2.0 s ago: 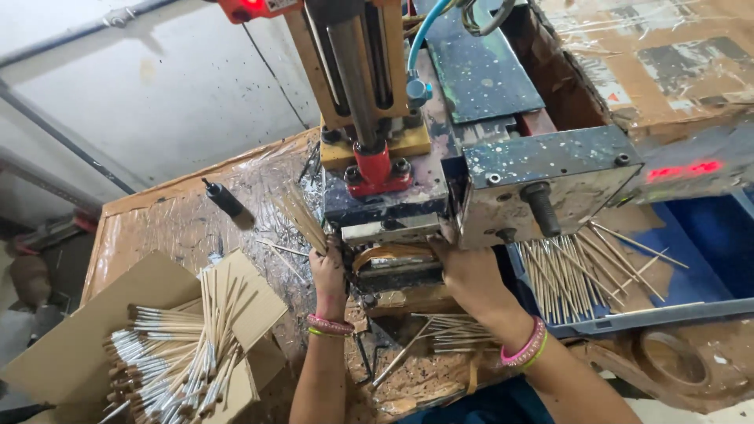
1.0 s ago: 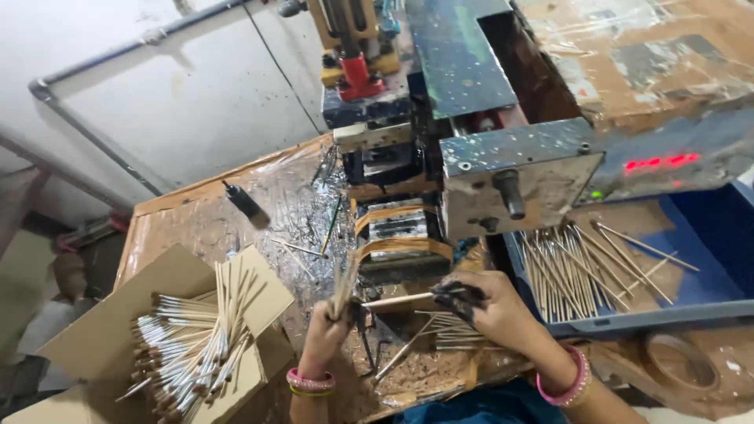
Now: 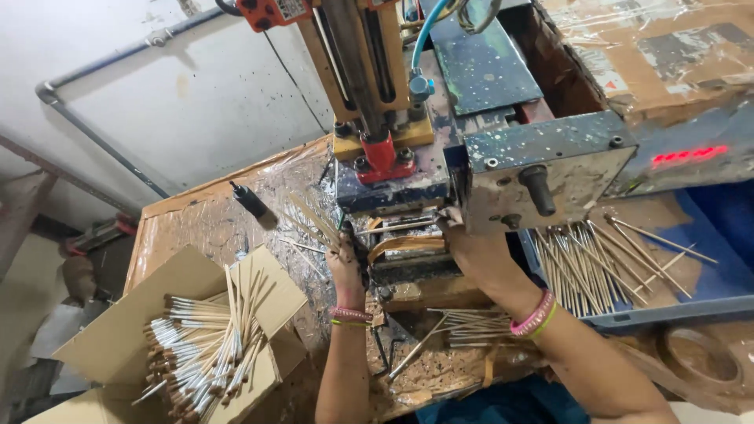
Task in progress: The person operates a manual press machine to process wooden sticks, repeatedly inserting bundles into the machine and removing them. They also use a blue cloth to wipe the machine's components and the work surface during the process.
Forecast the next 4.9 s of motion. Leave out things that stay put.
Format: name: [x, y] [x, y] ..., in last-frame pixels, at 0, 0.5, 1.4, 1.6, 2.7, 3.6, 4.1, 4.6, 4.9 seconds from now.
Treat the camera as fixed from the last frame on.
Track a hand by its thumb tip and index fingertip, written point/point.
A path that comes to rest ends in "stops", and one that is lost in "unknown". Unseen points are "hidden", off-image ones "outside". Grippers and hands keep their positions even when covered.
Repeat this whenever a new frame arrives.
small bundle of wooden-handled brushes: [320, 226] [381, 294] [329, 215] [327, 214] [341, 251] [324, 211] [335, 293] [315, 214] [332, 208]
single wooden-handled brush: hidden hidden hidden hidden [397, 271] [392, 223] hidden hidden hidden
single wooden-handled brush: hidden hidden hidden hidden hidden hidden [366, 283] [382, 240] [393, 229]
left hand: [342, 235]/[347, 247] [389, 300]/[396, 300] [350, 226]/[352, 237] [350, 226]/[350, 237] [346, 285]/[349, 292] [340, 226]/[347, 236] [347, 315]/[355, 310] [332, 245]/[341, 252] [350, 233]/[355, 247]
right hand: [451, 233]/[442, 215] [565, 311]/[567, 290] [453, 238]/[437, 218] [465, 249]/[447, 224] [449, 270]/[444, 255] [447, 233]/[429, 217] [594, 305]/[598, 280] [452, 257]/[419, 239] [456, 249]/[439, 233]

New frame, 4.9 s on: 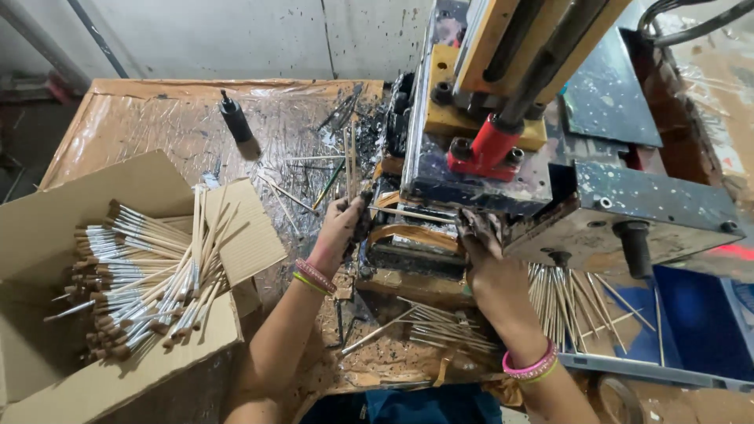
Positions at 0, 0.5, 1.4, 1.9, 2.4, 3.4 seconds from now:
small bundle of wooden-handled brushes: [351, 168] [344, 180] [341, 184] [356, 173] hidden hidden
single wooden-handled brush: hidden hidden [398, 220] [393, 212] [450, 249] hidden
left hand: [360, 201]/[361, 216] [350, 206]/[360, 210] [349, 212]/[357, 217] [362, 199]/[365, 210] [329, 233]/[341, 222] [358, 198]/[361, 209]
right hand: [475, 257]/[463, 236] [473, 250]/[469, 228] [474, 259]/[451, 229] [482, 264]/[469, 234] [497, 284]/[498, 264] [472, 252]/[454, 223]

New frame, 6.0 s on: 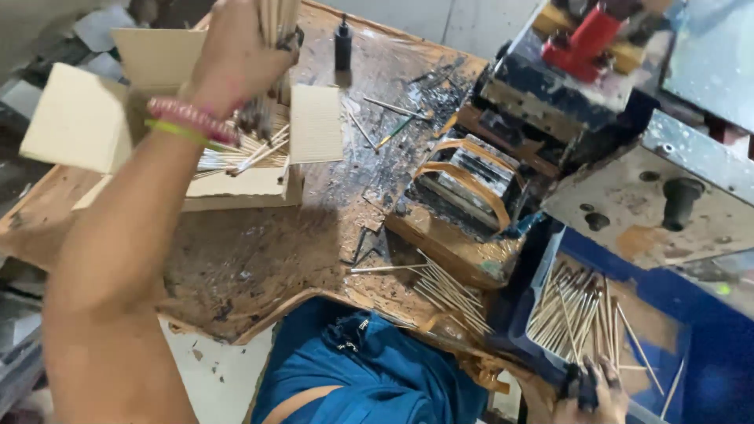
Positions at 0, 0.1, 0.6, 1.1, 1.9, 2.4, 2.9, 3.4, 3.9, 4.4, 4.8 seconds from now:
large bundle of wooden-handled brushes: [271, 47] [293, 86] [336, 216] [377, 272] [378, 97] [401, 94] [403, 95] [379, 117] [392, 215] [405, 89] [418, 95]
single wooden-handled brush: hidden hidden hidden [429, 273] [444, 165] [458, 164] [458, 167] [458, 170] hidden hidden hidden
single wooden-handled brush: hidden hidden hidden hidden hidden hidden hidden hidden [441, 251] [457, 160] [449, 163]
left hand: [294, 54]/[277, 38] [326, 109]/[308, 73] [338, 233]/[333, 232] [375, 279]/[387, 262] [395, 139]/[397, 134] [410, 140]/[416, 135] [408, 143]/[413, 135] [388, 153]/[394, 154] [386, 237]/[397, 227] [417, 133]/[422, 129] [418, 148]/[427, 134]
right hand: [571, 396]/[581, 385] [568, 370]/[579, 359] [511, 339]/[519, 319] [438, 288]/[448, 269] [492, 228]/[489, 194] [506, 226]/[504, 192] [498, 233]/[502, 199] [503, 213]/[501, 189] [503, 299]/[519, 279] [514, 210]/[500, 177] [506, 239]/[505, 211]

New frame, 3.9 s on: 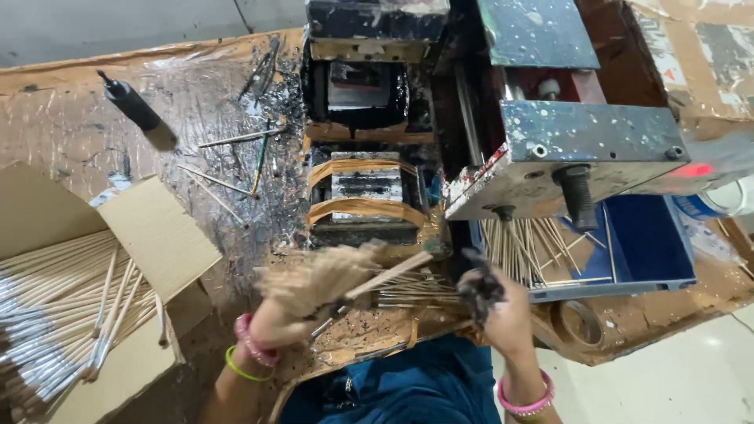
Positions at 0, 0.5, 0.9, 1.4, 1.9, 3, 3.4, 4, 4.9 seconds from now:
large bundle of wooden-handled brushes: [312, 283] [235, 144] [254, 144] [232, 195] [353, 290] [240, 155] [206, 266] [232, 309] [254, 300]
single wooden-handled brush: [383, 278] [339, 188] [333, 188] [345, 208] hidden hidden hidden hidden hidden
single wooden-handled brush: hidden hidden hidden hidden [423, 291] [351, 192] [472, 242] hidden hidden
left hand: [322, 303]/[326, 285] [279, 176]/[281, 167] [291, 191]/[291, 171] [279, 217]/[277, 201] [339, 315]/[364, 280] [283, 191]/[288, 184] [256, 277]/[249, 266] [264, 319]/[260, 311] [280, 313]/[272, 312]
right hand: [464, 289]/[466, 259] [424, 208]/[392, 183] [433, 230]/[415, 202] [428, 234]/[418, 216] [446, 284]/[446, 254] [415, 210]/[408, 191] [530, 291]/[531, 272] [526, 251]/[538, 243] [419, 226]/[420, 210]

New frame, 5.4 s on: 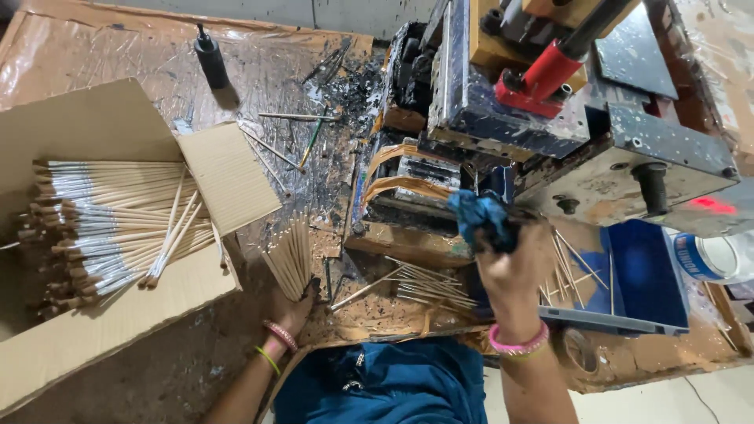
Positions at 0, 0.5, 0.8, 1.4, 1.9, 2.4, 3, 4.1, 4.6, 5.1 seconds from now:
large bundle of wooden-handled brushes: [290, 265] [284, 263] [274, 268] [282, 259] [289, 265] [287, 259] [276, 262] hidden hidden [282, 271]
blue cloth: [481, 219] [447, 190] [423, 194] [440, 186] [486, 237] [340, 207] [445, 186] [439, 198] [445, 194] [449, 187]
right hand: [483, 230]/[521, 214] [453, 212]/[480, 187] [456, 195]/[464, 207] [465, 176]/[461, 162] [491, 252]/[503, 226] [352, 200]/[350, 201] [443, 201]/[441, 180] [441, 197]/[439, 199] [422, 232]/[424, 227] [461, 222]/[451, 181]

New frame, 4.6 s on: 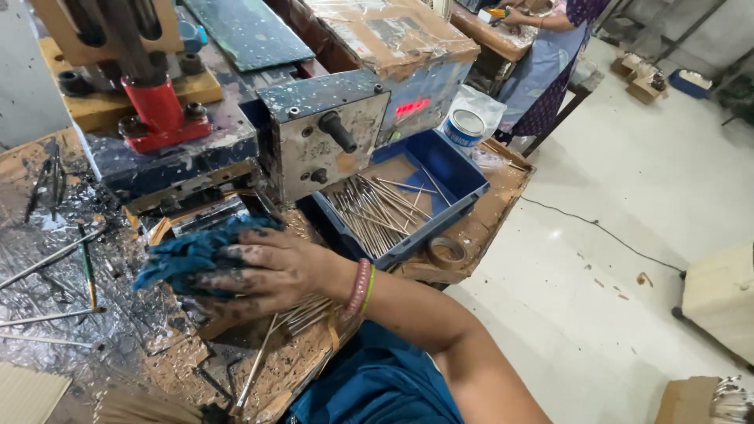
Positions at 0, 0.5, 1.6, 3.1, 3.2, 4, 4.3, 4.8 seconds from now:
large bundle of wooden-handled brushes: hidden outside outside outside outside hidden hidden [263, 347]
blue cloth: [200, 254] [233, 233] [262, 233] [349, 233] [338, 226] [304, 206] stops
right hand: [222, 294]/[205, 297] [268, 250]/[225, 226] [283, 250]/[276, 221] [365, 252]/[361, 213] [347, 238]/[345, 201] [376, 217]/[364, 177] [380, 193]/[393, 148] [360, 244]/[351, 225]

